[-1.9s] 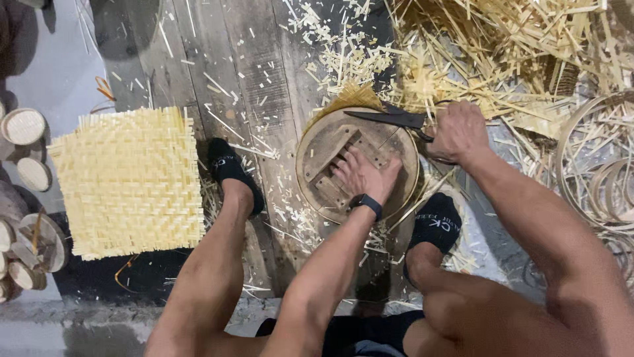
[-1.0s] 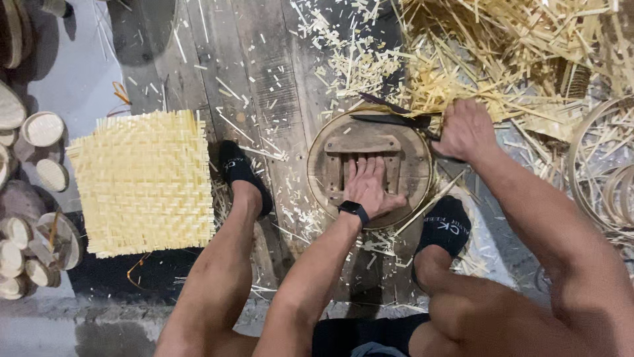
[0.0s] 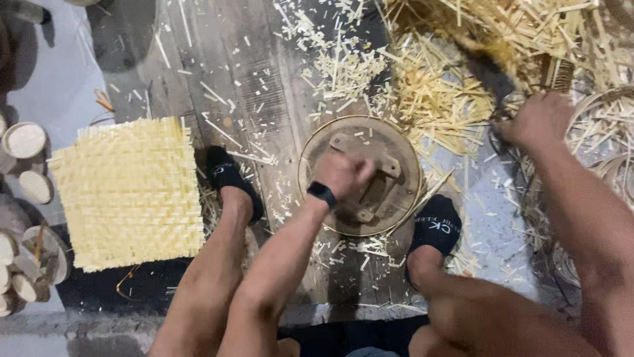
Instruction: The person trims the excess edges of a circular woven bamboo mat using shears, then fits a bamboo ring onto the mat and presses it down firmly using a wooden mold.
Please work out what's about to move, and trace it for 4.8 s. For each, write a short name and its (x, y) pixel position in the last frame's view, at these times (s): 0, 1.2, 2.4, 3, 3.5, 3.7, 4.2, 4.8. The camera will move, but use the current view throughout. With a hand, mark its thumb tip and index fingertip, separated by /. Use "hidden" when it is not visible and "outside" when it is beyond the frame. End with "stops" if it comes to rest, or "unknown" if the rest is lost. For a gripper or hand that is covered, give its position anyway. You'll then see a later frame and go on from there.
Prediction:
round wooden mold: (360, 176) (356, 179) (354, 145) (364, 132) (426, 191) (431, 187) (439, 185) (407, 165)
round woven bamboo tray: (360, 176) (356, 180) (351, 148) (331, 133) (315, 144) (310, 140) (292, 76) outside
left hand: (368, 162)/(361, 171) (310, 148)/(305, 147) (339, 202)/(333, 204) (326, 186)/(307, 162) (298, 184)/(304, 182) (304, 184)/(309, 182) (286, 131)/(293, 132) (299, 128)/(290, 109)
right hand: (492, 124)/(536, 110) (412, 176)/(416, 177) (415, 167)/(419, 171) (350, 166)/(354, 139) (472, 185)/(450, 170) (478, 185)/(454, 173) (478, 176)/(463, 171) (432, 159)/(421, 154)

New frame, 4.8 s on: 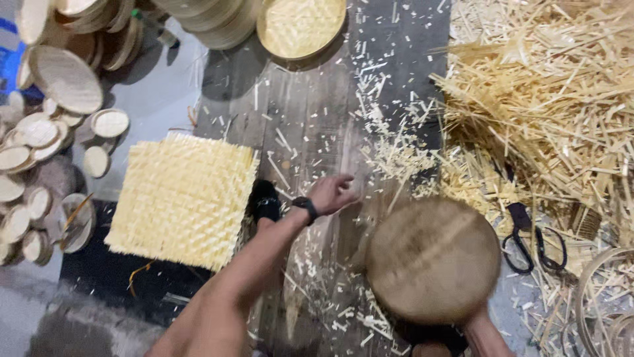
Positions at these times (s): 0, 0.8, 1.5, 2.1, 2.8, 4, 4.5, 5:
round wooden mold: (433, 260) (384, 216) hidden hidden hidden hidden hidden hidden
square woven bamboo mat: (183, 201) (175, 180) (387, 222) (382, 225) (379, 219) (385, 221) (389, 230) (392, 232)
bamboo ring: (609, 302) (609, 302) (609, 302) (609, 302) (609, 302) outside outside outside
left hand: (354, 193)/(350, 175) (193, 206)/(193, 192) (358, 279)/(351, 280) (329, 228)/(324, 224) (327, 224)/(322, 213) (385, 268)/(373, 224) (391, 269)/(379, 225) (394, 265)/(380, 223)
right hand: (458, 263)/(447, 254) (423, 261)/(415, 259) (433, 248)/(436, 243) (385, 261)/(393, 230) (375, 258)/(380, 228) (614, 313)/(618, 313) outside outside

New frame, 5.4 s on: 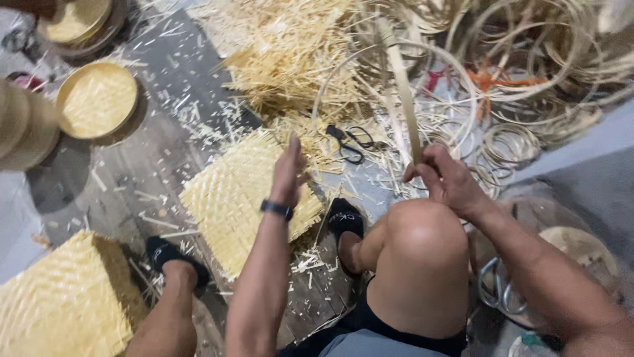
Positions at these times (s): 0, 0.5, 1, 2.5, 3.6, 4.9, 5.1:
bamboo ring: (393, 101) (294, 136) (244, 153) (242, 170) (233, 195) (242, 192) (237, 191)
bamboo ring: (400, 91) (425, 147) stops
left hand: (292, 141)/(295, 147) (203, 144)/(218, 142) (204, 169)/(231, 170) (161, 167)/(171, 185) (206, 233)/(196, 223) (212, 229)/(209, 228) (209, 228)/(205, 226)
right hand: (420, 167)/(422, 159) (416, 142)/(428, 114) (284, 90)/(306, 75) (310, 97)/(328, 125) (278, 171)/(279, 164) (287, 168)/(291, 164) (282, 168)/(285, 165)

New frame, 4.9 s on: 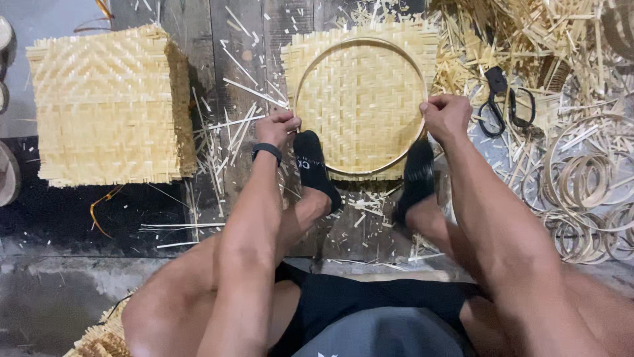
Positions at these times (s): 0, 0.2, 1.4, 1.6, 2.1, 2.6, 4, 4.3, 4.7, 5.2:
square woven bamboo mat: (361, 102) (361, 102) (369, 112) (367, 110) (368, 112) (367, 114) (359, 113) (365, 127) stops
bamboo ring: (361, 106) (360, 103) (372, 95) (372, 93) (373, 99) (371, 105) (359, 114) (366, 130) stops
left hand: (298, 122)/(294, 117) (298, 120)/(294, 114) (357, 51)/(347, 67) (355, 51)/(343, 72) (363, 48)/(349, 71) (362, 55)/(340, 83) (294, 89)/(286, 100) (277, 116)/(260, 122) (342, 236)/(330, 216) (259, 302)/(249, 282)
right hand: (424, 105)/(431, 101) (422, 103)/(426, 100) (386, 60)/(383, 63) (394, 61)/(393, 59) (410, 73)/(412, 73) (411, 73)/(406, 96) (330, 179)/(323, 153) (398, 119)/(404, 97) (618, 237)/outside (588, 236)/(587, 227)

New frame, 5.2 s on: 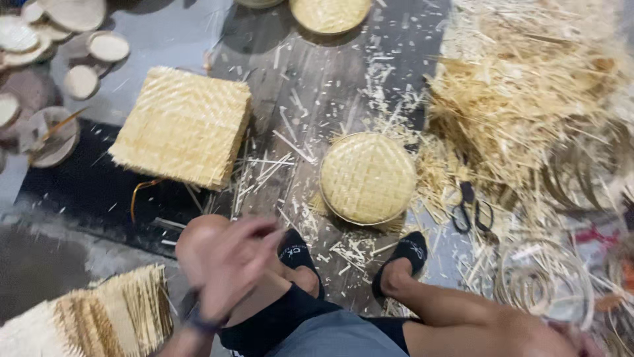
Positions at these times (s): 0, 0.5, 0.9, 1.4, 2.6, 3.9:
black shears: (468, 198) (468, 198) (468, 198) (468, 198) (459, 201) (413, 194)
square woven bamboo mat: (368, 179) (366, 182) (370, 156) (371, 183) (361, 190) (369, 171)
bamboo ring: (368, 181) (366, 183) (370, 155) (370, 182) (362, 192) (367, 171)
left hand: (276, 237)/(273, 224) (333, 155)/(324, 153) (306, 140)/(316, 144) (332, 179)/(330, 177) (323, 205)/(310, 211) (385, 194)/(373, 163)
right hand: (526, 305)/(528, 302) (406, 207)/(414, 204) (416, 176)/(409, 191) (405, 199)/(405, 196) (461, 222)/(471, 215) (413, 205)/(432, 214)

